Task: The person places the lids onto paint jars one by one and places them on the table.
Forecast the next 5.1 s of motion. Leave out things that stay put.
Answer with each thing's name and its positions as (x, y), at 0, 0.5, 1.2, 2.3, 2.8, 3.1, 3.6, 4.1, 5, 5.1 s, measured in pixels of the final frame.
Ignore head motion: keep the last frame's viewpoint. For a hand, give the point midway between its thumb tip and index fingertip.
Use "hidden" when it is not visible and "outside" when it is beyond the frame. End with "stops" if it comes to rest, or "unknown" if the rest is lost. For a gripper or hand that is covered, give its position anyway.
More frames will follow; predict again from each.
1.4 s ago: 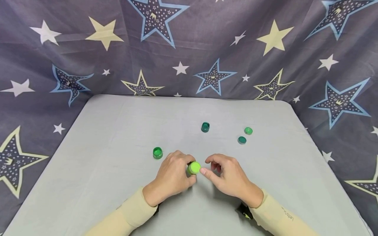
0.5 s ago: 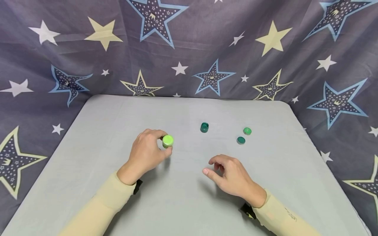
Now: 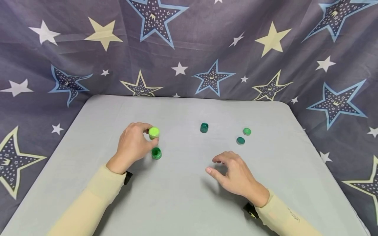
lime green paint jar with lid: (154, 134) (139, 131) (139, 138) stops
green paint jar: (157, 153) (157, 153) (157, 153) (157, 153) (157, 153) (156, 153) (157, 153) (160, 154) (168, 158) (169, 158)
left hand: (151, 134) (136, 131) (136, 139) (145, 146) (152, 153) (154, 155) (154, 156) (158, 157) (165, 161) (165, 161)
right hand: (204, 165) (208, 165) (210, 165) (210, 163) (211, 163) (211, 163) (212, 162) (218, 155) (233, 137) (235, 135)

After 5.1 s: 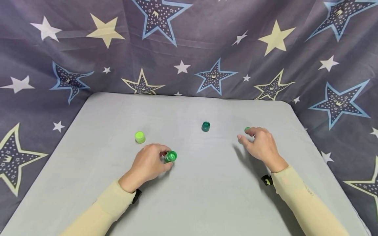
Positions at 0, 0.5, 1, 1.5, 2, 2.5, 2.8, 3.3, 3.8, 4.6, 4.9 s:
green paint jar: (171, 157) (172, 158) (173, 159) (174, 160) (176, 161) (176, 160) (178, 159) (179, 160) (182, 161) (185, 162) (187, 162)
green jar lid: (247, 130) (247, 130) (249, 131) (248, 130) (250, 130) (249, 133) (245, 135) (241, 138) (233, 143) (222, 150) (219, 152)
left hand: (167, 160) (169, 161) (171, 163) (171, 163) (173, 163) (173, 163) (174, 162) (176, 163) (179, 163) (182, 164) (183, 164)
right hand: (237, 134) (243, 129) (242, 129) (242, 130) (242, 129) (241, 132) (239, 134) (233, 137) (225, 142) (214, 149) (211, 152)

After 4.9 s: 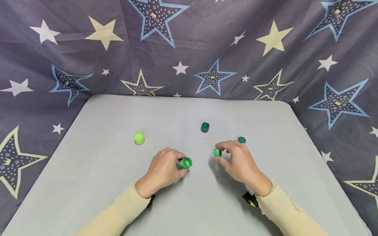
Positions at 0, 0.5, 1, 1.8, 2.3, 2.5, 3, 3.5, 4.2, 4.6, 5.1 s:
green paint jar: (185, 163) (188, 165) (191, 167) (191, 169) stops
green jar lid: (217, 152) (210, 158) (203, 162) (198, 166) stops
left hand: (182, 165) (185, 167) (188, 169) (188, 172) stops
right hand: (210, 152) (203, 158) (197, 163) (192, 167) (190, 169) (189, 168) (190, 170) (190, 169) (192, 170) stops

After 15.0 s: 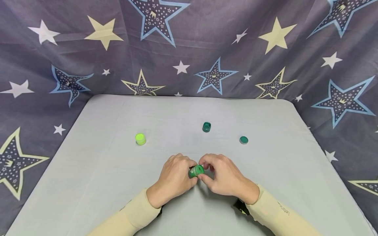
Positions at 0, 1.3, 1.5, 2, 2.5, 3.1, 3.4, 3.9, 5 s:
green paint jar: (193, 172) (192, 172) (193, 172) (193, 172) (193, 172) (193, 172) (193, 172) (192, 172) (181, 160)
green jar lid: (200, 170) (199, 169) (200, 169) (199, 169) (199, 169) (199, 169) (199, 169) (198, 169) (185, 157)
left hand: (192, 174) (191, 175) (191, 174) (191, 175) (191, 175) (191, 174) (191, 174) (192, 173) (178, 161)
right hand: (195, 172) (195, 171) (195, 171) (195, 172) (196, 172) (197, 172) (196, 172) (197, 168) (201, 161)

